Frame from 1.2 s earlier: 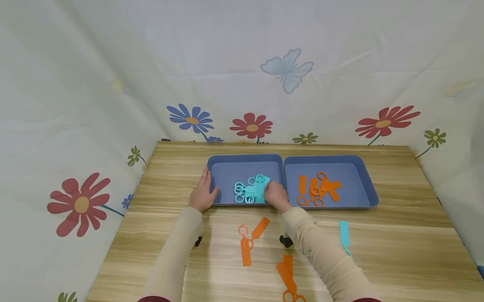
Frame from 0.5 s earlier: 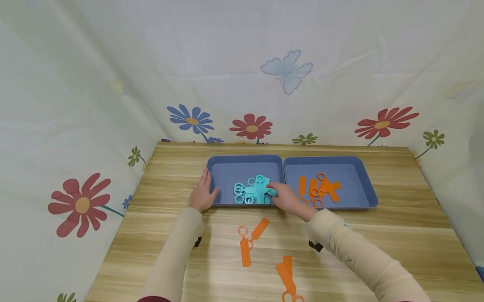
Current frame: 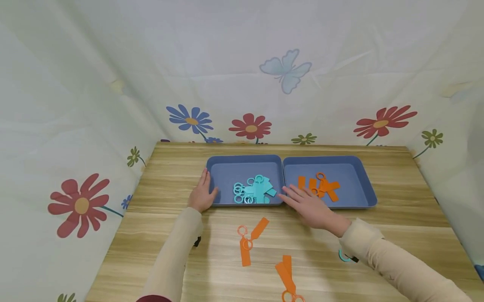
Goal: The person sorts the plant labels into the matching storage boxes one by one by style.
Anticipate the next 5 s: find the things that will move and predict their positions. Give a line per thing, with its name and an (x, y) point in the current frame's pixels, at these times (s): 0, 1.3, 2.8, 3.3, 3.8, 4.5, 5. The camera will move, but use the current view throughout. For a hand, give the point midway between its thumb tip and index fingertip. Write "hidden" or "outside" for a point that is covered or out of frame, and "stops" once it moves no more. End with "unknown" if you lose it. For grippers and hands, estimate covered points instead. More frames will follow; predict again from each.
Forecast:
turquoise plant label: (343, 253) (345, 239) (342, 236) (342, 234) (334, 221) (307, 197) (287, 186)
right hand: (284, 201) (333, 231) (337, 232) (342, 231) (331, 219) (303, 196) (284, 186)

